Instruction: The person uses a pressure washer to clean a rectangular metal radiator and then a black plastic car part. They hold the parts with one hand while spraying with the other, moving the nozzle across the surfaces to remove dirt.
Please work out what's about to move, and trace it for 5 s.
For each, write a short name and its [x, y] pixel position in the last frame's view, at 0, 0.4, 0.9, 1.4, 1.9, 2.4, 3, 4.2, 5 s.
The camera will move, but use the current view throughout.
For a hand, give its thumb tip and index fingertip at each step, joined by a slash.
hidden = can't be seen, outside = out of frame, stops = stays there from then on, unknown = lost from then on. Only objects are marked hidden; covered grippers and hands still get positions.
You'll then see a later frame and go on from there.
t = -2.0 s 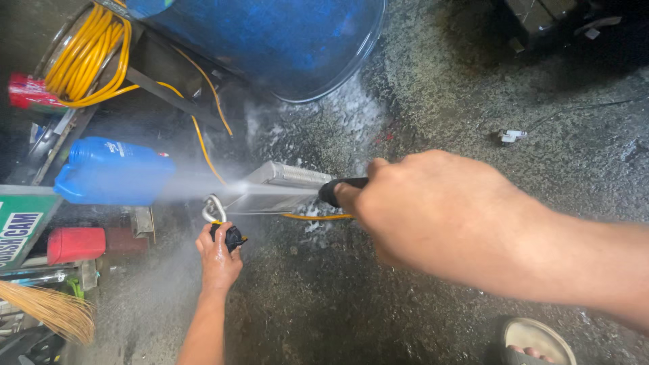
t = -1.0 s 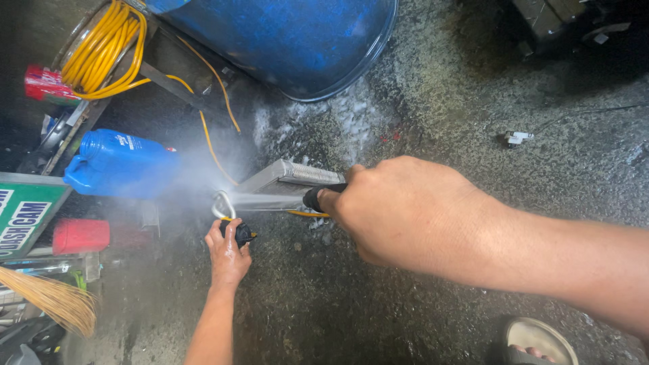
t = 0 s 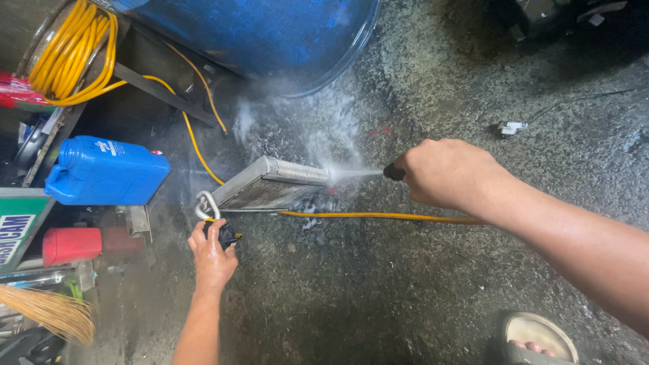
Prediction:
rectangular silver metal radiator: [268, 187] [267, 185] [267, 185] [272, 175] [283, 178] [282, 182] [286, 193] [308, 189] [324, 146]
black pressure washer nozzle with yellow hose: [394, 172] [393, 173] [401, 177] [430, 244] [465, 264] [463, 223] [459, 158] [438, 165] [412, 109]
left hand: [232, 248]/[224, 221] [232, 247]/[223, 220] [232, 246]/[222, 219] [238, 220]/[222, 193] [237, 195]/[218, 182] [225, 202]/[204, 199] [223, 214]/[204, 217] [271, 232]/[270, 245] [291, 208]/[301, 185]
right hand: [423, 174]/[420, 178] [420, 177]/[416, 179] [429, 181]/[415, 176] [457, 272]/[429, 238] [492, 287]/[471, 264] [490, 250]/[465, 222] [484, 169]/[474, 158] [464, 174]/[438, 157] [426, 114]/[421, 106]

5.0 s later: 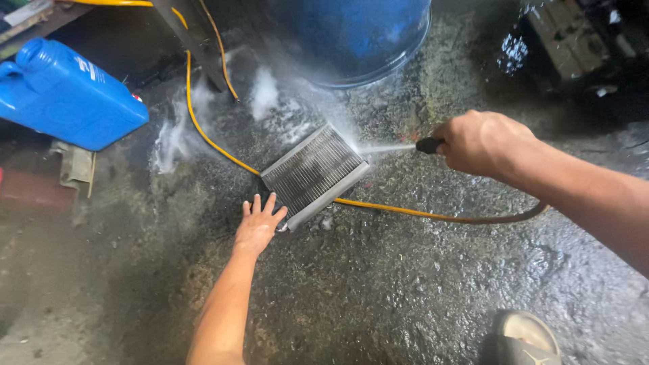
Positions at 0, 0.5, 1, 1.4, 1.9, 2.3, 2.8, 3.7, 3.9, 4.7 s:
rectangular silver metal radiator: [313, 174] [293, 178] [249, 171] [240, 164] [245, 155] [247, 153] [248, 155] [273, 165] [276, 165] [265, 173]
black pressure washer nozzle with yellow hose: [430, 145] [442, 150] [432, 158] [410, 180] [397, 213] [387, 234] [368, 245] [431, 225] [433, 214] [481, 176]
left hand: [270, 230]/[284, 208] [260, 229]/[265, 207] [213, 223]/[199, 204] [215, 201]/[202, 200] [228, 192]/[212, 192] [228, 193]/[211, 193] [226, 190]/[209, 190] [219, 205]/[209, 195] [218, 203]/[208, 191] [195, 210]/[187, 198]
right hand: [444, 149]/[434, 145] [458, 159]/[449, 141] [453, 172]/[445, 148] [438, 201]/[423, 168] [433, 239]/[416, 208] [423, 263]/[394, 228] [421, 277]/[375, 241] [457, 246]/[443, 226] [456, 236]/[440, 213] [501, 190]/[495, 173]

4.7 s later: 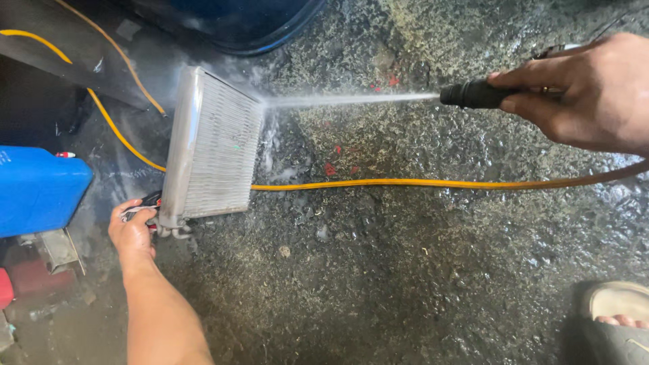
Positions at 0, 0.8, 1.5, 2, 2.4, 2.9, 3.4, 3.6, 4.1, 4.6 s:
black pressure washer nozzle with yellow hose: [475, 95] [460, 97] [450, 183] [403, 129] [382, 92] [378, 110] [356, 180] [347, 193] [350, 193] [353, 201]
right hand: [505, 111]/[495, 85] [489, 108]/[480, 88] [478, 204]/[463, 179] [423, 151]/[419, 112] [400, 116]/[397, 75] [407, 135]/[398, 92] [392, 209]/[365, 168] [387, 219]/[358, 174] [376, 216]/[353, 175] [372, 223]/[355, 189]

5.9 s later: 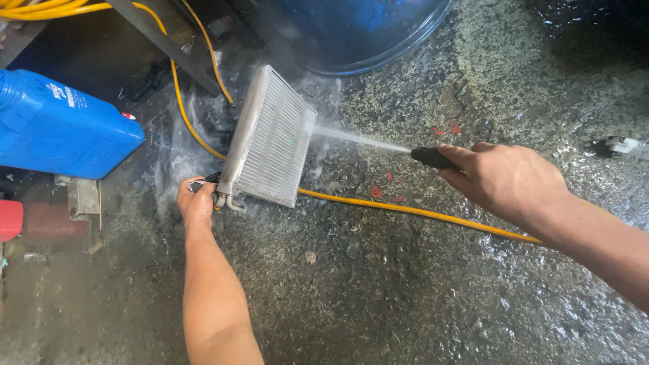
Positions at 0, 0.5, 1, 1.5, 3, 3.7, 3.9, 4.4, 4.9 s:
black pressure washer nozzle with yellow hose: [434, 157] [427, 169] [434, 155] [431, 157] [433, 156] [434, 153] stops
right hand: [443, 175]/[444, 149] [435, 187]/[432, 158] [442, 175]/[446, 148] [440, 175]/[442, 149] [444, 175]/[445, 145] [440, 172]/[443, 142] [446, 175]/[450, 149] [445, 167]/[446, 133] [444, 173]/[442, 141]

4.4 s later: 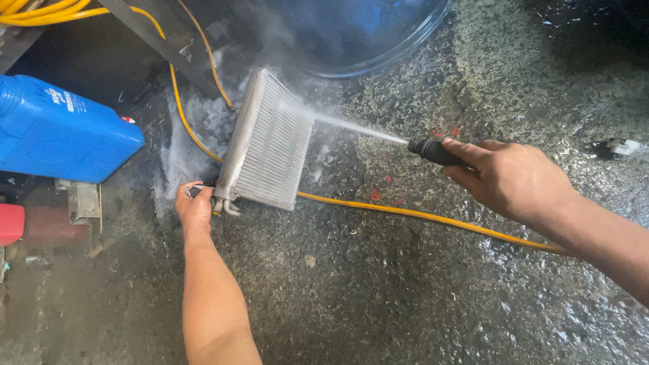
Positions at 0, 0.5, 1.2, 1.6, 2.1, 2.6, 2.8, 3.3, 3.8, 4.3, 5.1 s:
black pressure washer nozzle with yellow hose: [435, 151] [431, 153] [430, 151] [427, 159] [436, 143] [429, 151] [421, 165] [406, 196] [406, 205] [411, 199] [410, 198]
right hand: [445, 170]/[446, 137] [444, 176]/[442, 144] [442, 175]/[443, 142] [438, 179]/[436, 146] [448, 167]/[451, 134] [438, 175]/[436, 134] [434, 188]/[429, 149] [421, 224]/[409, 179] [428, 231]/[413, 192] [432, 222]/[420, 186] [428, 226]/[419, 188]

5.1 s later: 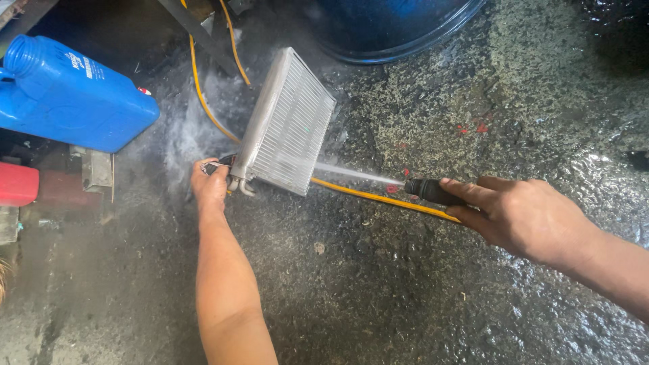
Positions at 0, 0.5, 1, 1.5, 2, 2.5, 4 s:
black pressure washer nozzle with yellow hose: [434, 191] [431, 198] [435, 202] [435, 204] [433, 209] [437, 209] [449, 188]
right hand: [451, 220]/[445, 181] [449, 223]/[436, 184] [449, 225]/[436, 188] [453, 228]/[438, 192] [442, 231]/[431, 196] [453, 232]/[439, 197] [461, 205]/[457, 176]

